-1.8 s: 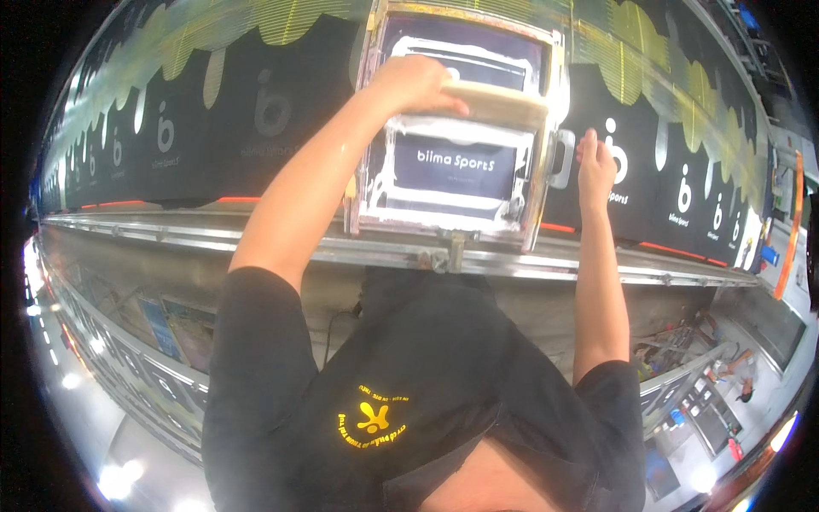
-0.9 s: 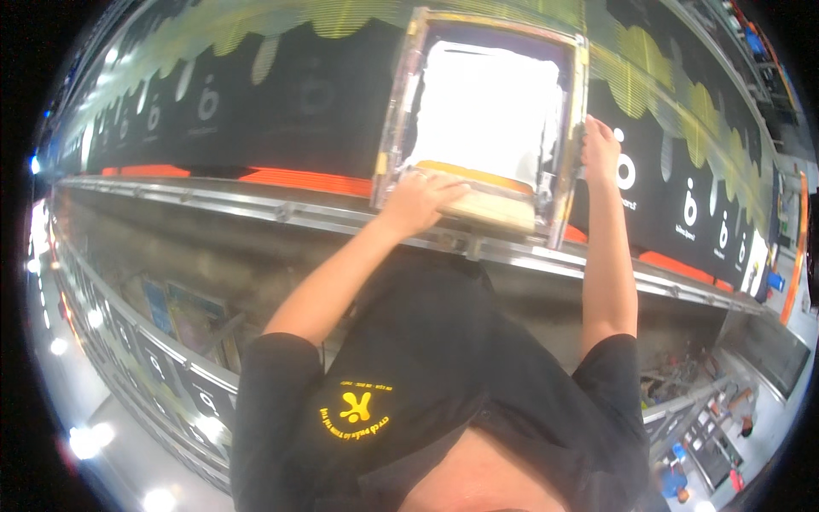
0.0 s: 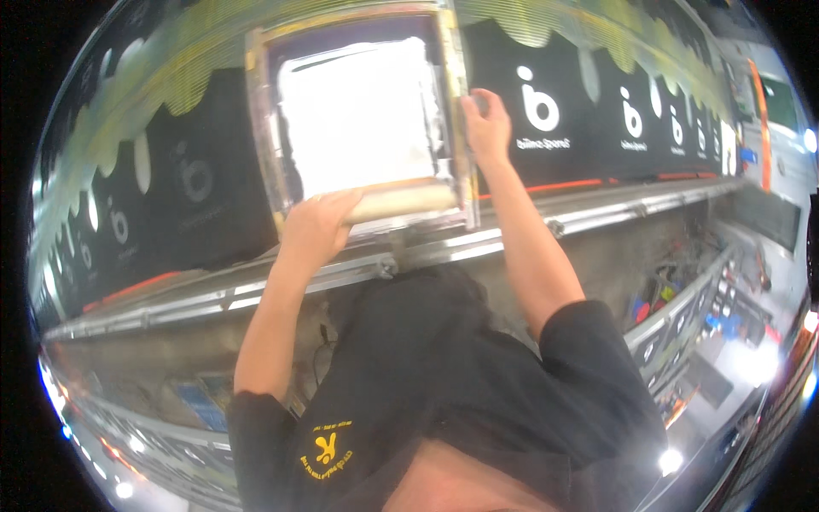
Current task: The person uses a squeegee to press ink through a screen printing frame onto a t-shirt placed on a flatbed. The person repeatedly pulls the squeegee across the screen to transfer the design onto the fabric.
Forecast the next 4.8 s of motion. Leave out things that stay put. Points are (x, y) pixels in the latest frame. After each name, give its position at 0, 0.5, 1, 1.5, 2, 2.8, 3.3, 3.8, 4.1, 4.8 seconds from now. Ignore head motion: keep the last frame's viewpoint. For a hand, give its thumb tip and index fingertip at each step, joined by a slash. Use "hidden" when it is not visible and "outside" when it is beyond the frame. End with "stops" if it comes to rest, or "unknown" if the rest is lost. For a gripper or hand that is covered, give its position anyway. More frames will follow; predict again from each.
wooden squeegee with orange blade: (381, 204) (365, 45) (353, 78) (373, 205) (368, 52) (384, 230) (373, 71) (379, 129) (389, 195) (382, 112)
left hand: (341, 224)/(357, 194) (345, 60)/(333, 54) (336, 90)/(318, 86) (336, 220)/(340, 198) (348, 71)/(324, 66) (356, 251)/(353, 222) (352, 92)/(326, 85) (354, 142)/(338, 134) (376, 211)/(349, 205) (372, 138)/(341, 117)
right hand: (464, 99)/(474, 95) (468, 99)/(485, 97) (375, 90)/(393, 81) (407, 205)/(411, 205) (389, 56)/(409, 52) (427, 229)/(422, 217) (405, 74)/(420, 66) (409, 127)/(422, 120) (417, 198)/(430, 188) (495, 92)/(499, 103)

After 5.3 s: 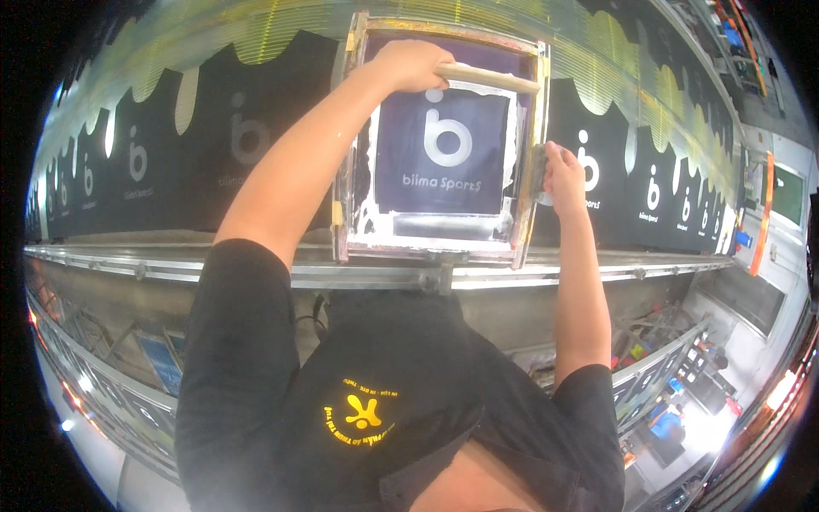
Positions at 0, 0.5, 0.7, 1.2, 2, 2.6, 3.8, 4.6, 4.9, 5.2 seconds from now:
wooden squeegee with orange blade: (468, 76) (433, 227) (372, 218) (255, 220) (260, 57) (256, 214) (258, 224) (266, 60) (261, 108) (251, 223)
screen printing frame with side handle: (444, 143) (435, 152) (368, 138) (248, 142) stops
left hand: (444, 88)/(445, 71) (402, 236)/(423, 214) (348, 235)/(358, 203) (228, 230)/(237, 211) (246, 73)/(234, 68) (230, 226)/(231, 202) (234, 235)/(233, 213) (245, 75)/(233, 70) (246, 120)/(232, 112) (234, 229)/(229, 214)
right hand: (549, 142)/(544, 148) (561, 119)/(561, 116) (509, 113)/(508, 110) (366, 124)/(379, 118) (277, 59)/(303, 41) (286, 221)/(283, 213) (293, 228)/(288, 220) (284, 67)/(308, 58) (278, 113)/(296, 104) (274, 227)/(283, 224)

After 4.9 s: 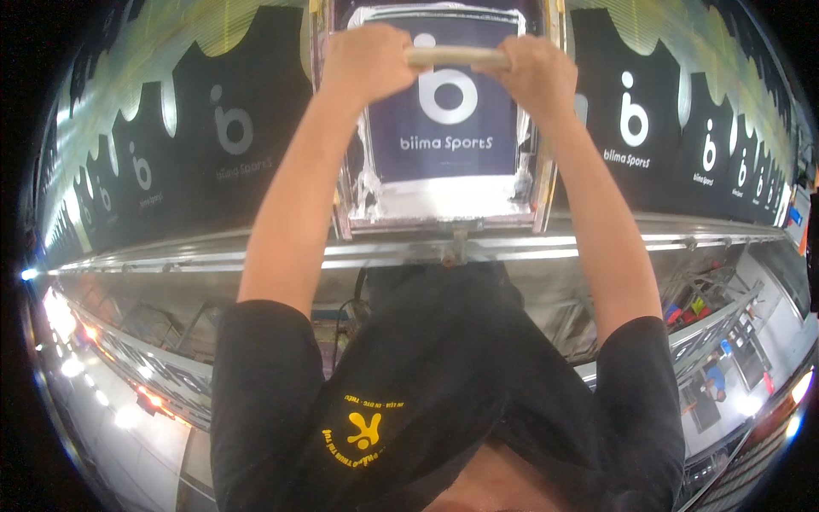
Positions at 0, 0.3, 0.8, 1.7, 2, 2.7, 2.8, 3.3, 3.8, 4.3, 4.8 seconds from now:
wooden squeegee with orange blade: (453, 58) (449, 194) (432, 151) (458, 26) (442, 193) (253, 209) (252, 206) (246, 48) (241, 125) (237, 143) (241, 75)
screen printing frame with side handle: (444, 102) (444, 102) (444, 102) (449, 96) (438, 108) (240, 126) (241, 126) (235, 133) stops
left hand: (432, 69)/(399, 58) (419, 200)/(413, 182) (414, 186)/(385, 161) (419, 47)/(434, 23) (409, 207)/(429, 181) (233, 229)/(235, 204) (225, 223)/(231, 199) (221, 70)/(217, 62) (230, 139)/(226, 122) (226, 157)/(217, 153) (225, 96)/(215, 92)
right hand: (479, 67)/(508, 61) (480, 198)/(497, 195) (447, 183)/(477, 154) (584, 74)/(580, 78) (584, 58)/(582, 57) (344, 80)/(356, 79) (338, 83)/(353, 81) (316, 65)/(348, 53) (264, 121)/(273, 117) (259, 145)/(264, 136) (259, 81)/(272, 63)

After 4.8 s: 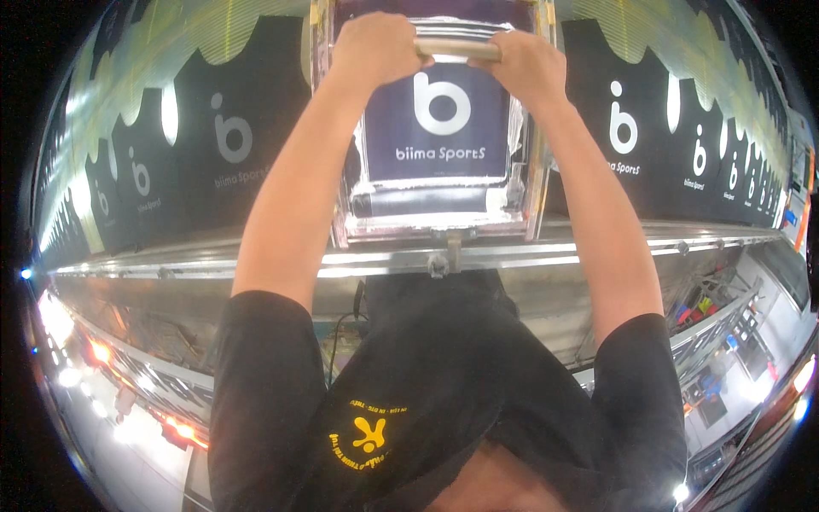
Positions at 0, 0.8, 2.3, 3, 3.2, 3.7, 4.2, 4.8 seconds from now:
wooden squeegee with orange blade: (453, 49) (450, 212) (469, 163) (467, 42) (454, 118) (372, 202) (246, 202) (244, 55)
screen printing frame with side handle: (439, 113) (439, 113) (439, 113) (449, 112) (450, 103) (358, 101) (262, 122) (237, 138)
left hand: (424, 63)/(399, 53) (420, 226)/(410, 212) (452, 189)/(420, 157) (433, 57)/(437, 38) (426, 138)/(434, 112) (352, 220)/(356, 192) (227, 211)/(229, 190) (221, 80)/(217, 75)
right hand: (475, 63)/(497, 53) (493, 222)/(496, 210) (488, 161)/(511, 157) (573, 100)/(570, 104) (578, 82)/(576, 86) (516, 59)/(517, 57) (348, 88)/(360, 87) (259, 61)/(295, 30)

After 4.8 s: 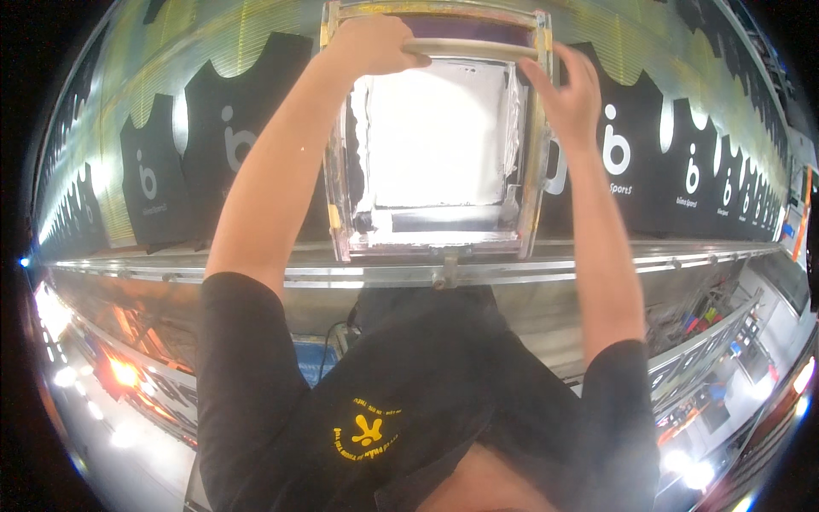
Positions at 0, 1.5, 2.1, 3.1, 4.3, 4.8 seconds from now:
wooden squeegee with orange blade: (456, 49) (447, 76) (443, 248) (443, 188) (458, 44) (444, 187)
left hand: (421, 64)/(401, 55) (420, 93)/(397, 79) (403, 265)/(407, 233) (403, 193)/(401, 183) (429, 56)/(417, 42) (413, 199)/(426, 172)
right hand: (519, 71)/(544, 57) (470, 89)/(493, 81) (484, 257)/(482, 244) (480, 192)/(488, 189) (564, 128)/(566, 129) (569, 104)/(566, 105)

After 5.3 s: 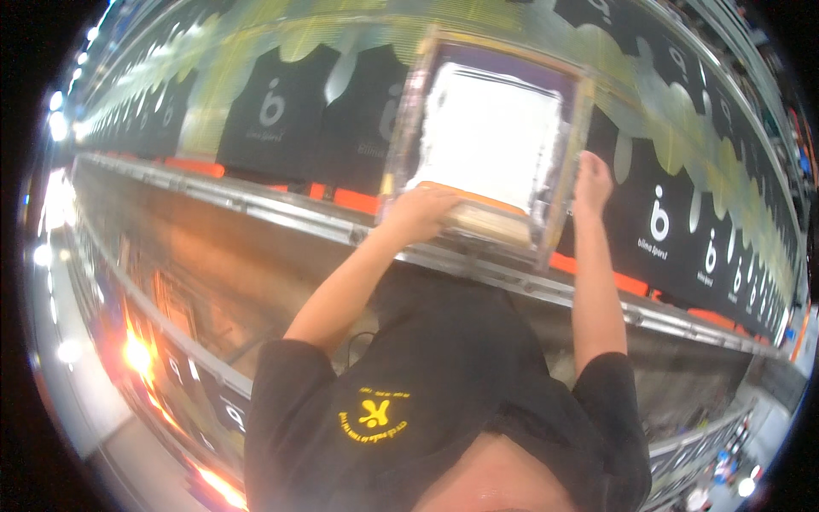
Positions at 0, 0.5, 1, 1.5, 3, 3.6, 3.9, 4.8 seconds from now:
wooden squeegee with orange blade: (473, 215) (380, 189) (385, 76) (403, 74) (425, 82) (385, 193) (424, 80) (398, 181)
screen printing frame with side handle: (489, 143) (396, 126) stops
left hand: (441, 224)/(456, 199) (345, 187)/(363, 171) (371, 79)/(375, 73) (383, 77)/(375, 70) (403, 88)/(389, 80) (361, 192)/(359, 181) (400, 90)/(384, 84) (381, 196)/(368, 181)
right hand: (583, 153)/(582, 154) (482, 141)/(490, 146) (462, 135)/(469, 140) (420, 87)/(429, 86) (442, 94)/(457, 88) (415, 195)/(419, 193) (439, 96)/(455, 91) (403, 201)/(436, 193)

